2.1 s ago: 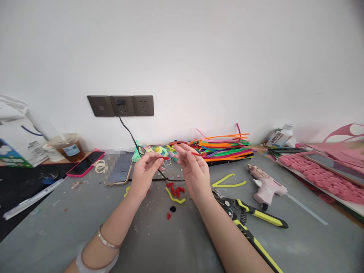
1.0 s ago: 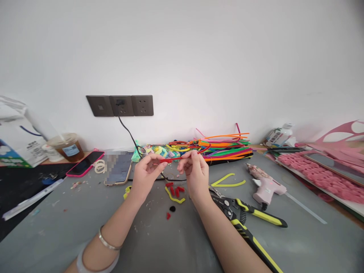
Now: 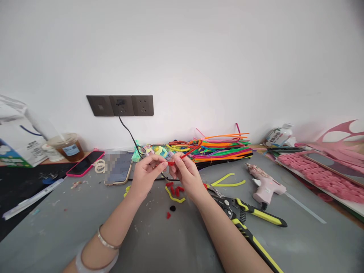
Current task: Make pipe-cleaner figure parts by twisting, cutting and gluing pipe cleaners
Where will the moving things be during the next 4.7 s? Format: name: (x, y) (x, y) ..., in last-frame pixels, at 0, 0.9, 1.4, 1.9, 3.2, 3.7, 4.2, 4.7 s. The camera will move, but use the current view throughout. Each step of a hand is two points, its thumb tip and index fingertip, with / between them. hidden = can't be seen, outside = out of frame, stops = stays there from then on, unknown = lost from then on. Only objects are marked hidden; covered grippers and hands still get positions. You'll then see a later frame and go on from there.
red pipe cleaner: (172, 163) (180, 159) (172, 158) (179, 156) (180, 159) (179, 159) (179, 170) (179, 166)
right hand: (176, 156)/(175, 164) (178, 154)/(178, 166) (177, 155)/(179, 160) (173, 159)/(173, 159) (171, 161)/(176, 161) (170, 160)/(171, 163) (171, 164)/(169, 171) (169, 164)/(168, 166)

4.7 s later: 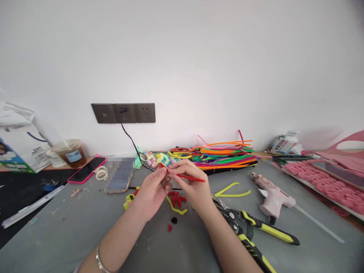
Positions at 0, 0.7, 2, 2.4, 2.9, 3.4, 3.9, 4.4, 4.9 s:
left hand: (167, 167)/(169, 171) (172, 171)/(171, 177) (174, 171)/(170, 180) (172, 170)/(170, 175) (180, 183)/(171, 194) (181, 185)/(173, 194) (181, 183)/(178, 188) (173, 171)/(165, 181) (174, 172)/(172, 178)
right hand: (171, 173)/(169, 175) (175, 176)/(178, 177) (175, 177)/(178, 179) (176, 176)/(177, 178) (178, 176)/(180, 180) (178, 179)/(179, 180) (175, 175)/(181, 177) (174, 175)/(174, 176) (176, 173)/(178, 174)

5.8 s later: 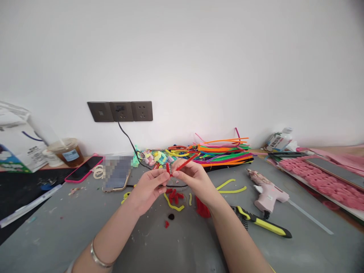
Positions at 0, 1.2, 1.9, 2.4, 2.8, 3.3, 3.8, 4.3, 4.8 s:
red pipe cleaner: (178, 168) (175, 167) (176, 167) (176, 165) (176, 166) (176, 168) (173, 175) (170, 171) (173, 173)
left hand: (171, 172)/(170, 178) (176, 179)/(173, 185) (171, 177)/(172, 180) (169, 174)/(170, 178) (171, 174)/(170, 176) (170, 167)/(172, 170) (168, 169)/(167, 172) (169, 168)/(167, 176) (174, 177)/(166, 190)

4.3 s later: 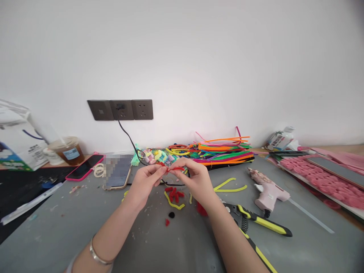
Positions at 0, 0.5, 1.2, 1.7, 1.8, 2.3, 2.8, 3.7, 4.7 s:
left hand: (169, 166)/(168, 175) (175, 175)/(166, 188) (172, 171)/(169, 183) (176, 176)/(170, 188) (175, 175)/(173, 183) (173, 173)/(177, 180) (172, 169)/(173, 175) (169, 168)/(168, 173) (169, 172)/(166, 176)

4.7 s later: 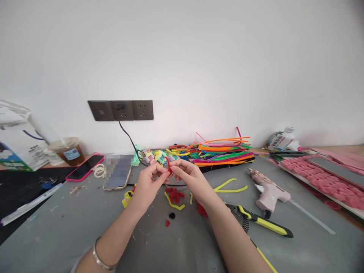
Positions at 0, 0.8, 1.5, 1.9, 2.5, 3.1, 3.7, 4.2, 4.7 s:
left hand: (170, 172)/(166, 177) (169, 170)/(169, 169) (167, 166)/(166, 169) (168, 168)/(166, 169) (170, 173)/(168, 165) (172, 174)/(165, 173) (165, 165)/(159, 164) (171, 174)/(171, 174) (173, 175)/(174, 178)
right hand: (170, 166)/(171, 169) (172, 165)/(174, 171) (170, 167)/(174, 174) (169, 169)/(174, 177) (172, 171)/(181, 181) (173, 165)/(176, 171) (169, 175)/(170, 173) (171, 168)/(175, 175) (171, 169)/(177, 175)

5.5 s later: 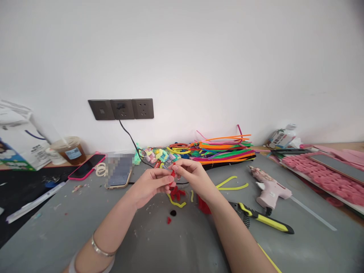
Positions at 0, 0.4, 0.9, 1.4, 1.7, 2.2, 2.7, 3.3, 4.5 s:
red pipe cleaner: (173, 174) (172, 173) (173, 176) (173, 177) (171, 175) (167, 171) (167, 170) (171, 168) (170, 167)
left hand: (176, 176)/(175, 179) (176, 176)/(172, 179) (176, 179)/(174, 184) (177, 179)/(173, 181) (173, 173)/(169, 178) (169, 166)/(165, 170) (167, 163)/(162, 166) (173, 170)/(168, 170) (169, 170)/(169, 170)
right hand: (172, 166)/(173, 173) (172, 166)/(173, 171) (173, 170)/(174, 176) (174, 167)/(176, 173) (175, 167)/(177, 171) (170, 171)/(174, 174) (168, 172)/(170, 171) (175, 167)/(178, 171) (173, 165)/(175, 167)

